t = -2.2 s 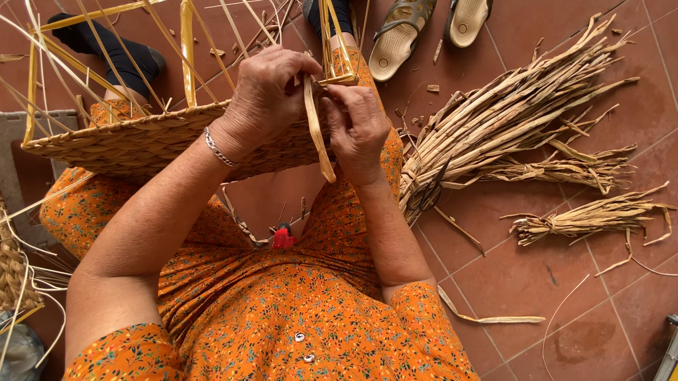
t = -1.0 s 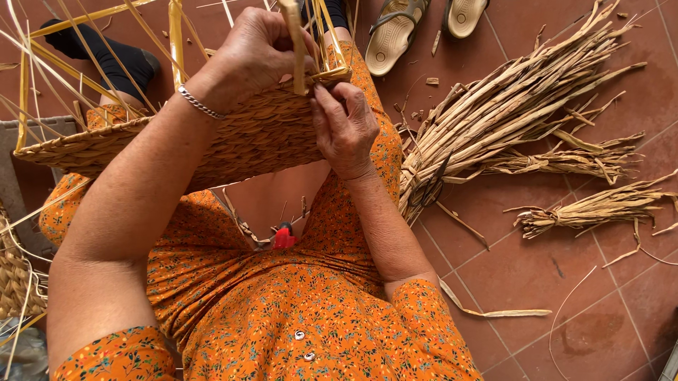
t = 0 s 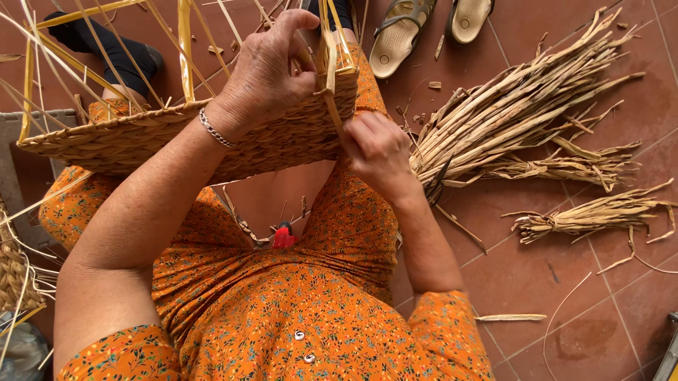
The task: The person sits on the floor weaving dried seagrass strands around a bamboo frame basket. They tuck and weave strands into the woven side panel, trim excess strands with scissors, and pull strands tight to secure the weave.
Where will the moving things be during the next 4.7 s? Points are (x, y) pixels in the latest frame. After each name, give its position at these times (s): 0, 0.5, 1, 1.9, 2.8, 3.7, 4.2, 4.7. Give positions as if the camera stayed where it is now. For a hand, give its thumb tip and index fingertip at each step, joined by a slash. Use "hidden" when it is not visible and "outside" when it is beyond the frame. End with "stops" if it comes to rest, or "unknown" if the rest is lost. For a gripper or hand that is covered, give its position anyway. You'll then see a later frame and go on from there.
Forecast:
flat dried seagrass strand: (334, 111) (378, 131) (360, 106) (340, 119) (363, 140) (311, 39) (324, 39) (319, 50)
left hand: (310, 69)/(312, 23) (311, 72)/(314, 48) (310, 77)/(317, 58) (320, 80)/(313, 80) (269, 63)/(259, 35) (310, 22)/(311, 22) (329, 62)/(335, 48) (335, 70)/(336, 62)
right hand: (345, 134)/(353, 137) (421, 177)/(422, 179) (357, 111)/(366, 101) (343, 137)/(350, 145) (406, 172)/(389, 168) (345, 79)/(360, 65) (340, 79)/(353, 72) (337, 87)/(345, 78)

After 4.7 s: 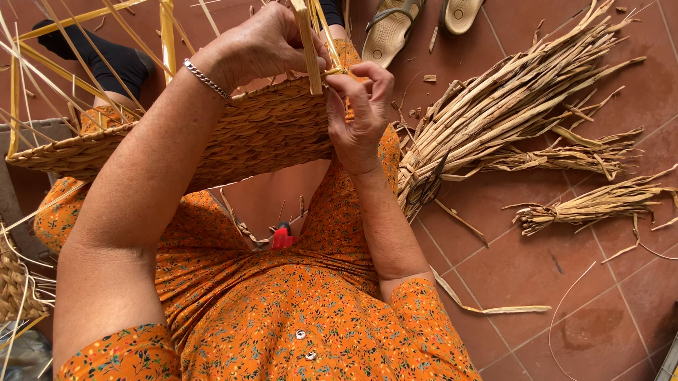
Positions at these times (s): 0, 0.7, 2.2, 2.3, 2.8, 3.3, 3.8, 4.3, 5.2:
woven seagrass basket with yellow frame: (196, 132) (190, 127) (183, 122) (183, 124) (184, 124) (188, 130) (182, 128) (181, 122) (178, 105)
flat dried seagrass strand: (308, 48) (370, 121) (346, 77) (354, 77) (340, 102) (331, 117) (350, 107) (340, 87) (332, 33)
left hand: (325, 67)/(326, 60) (303, 60)/(318, 51) (314, 34)/(304, 39) (313, 35)/(304, 40) (317, 38)/(310, 41) (319, 65)/(316, 56) (287, 18)/(304, 11) (323, 20)/outside (321, 34)/(315, 15)
right hand: (328, 86)/(335, 76) (409, 165)/(408, 166) (346, 79)/(364, 91) (353, 72)/(376, 88) (342, 118)/(355, 130) (325, 150)/(329, 142) (378, 122)/(370, 126) (365, 88)/(357, 116) (333, 31)/(351, 24)

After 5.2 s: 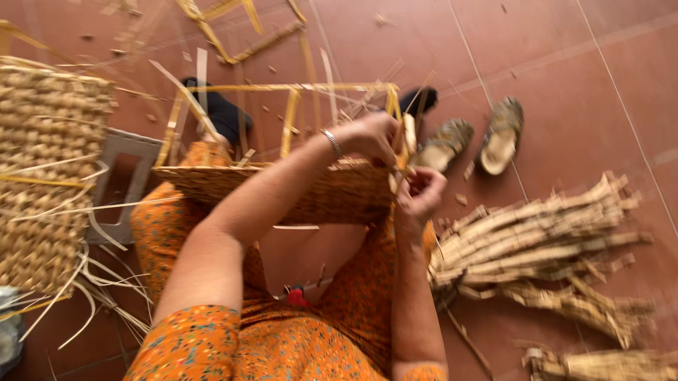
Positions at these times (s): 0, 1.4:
flat dried seagrass strand: (403, 169) (397, 186)
left hand: (396, 168)/(395, 156) (397, 144)/(401, 144)
right hand: (403, 168)/(417, 168) (410, 213)/(412, 218)

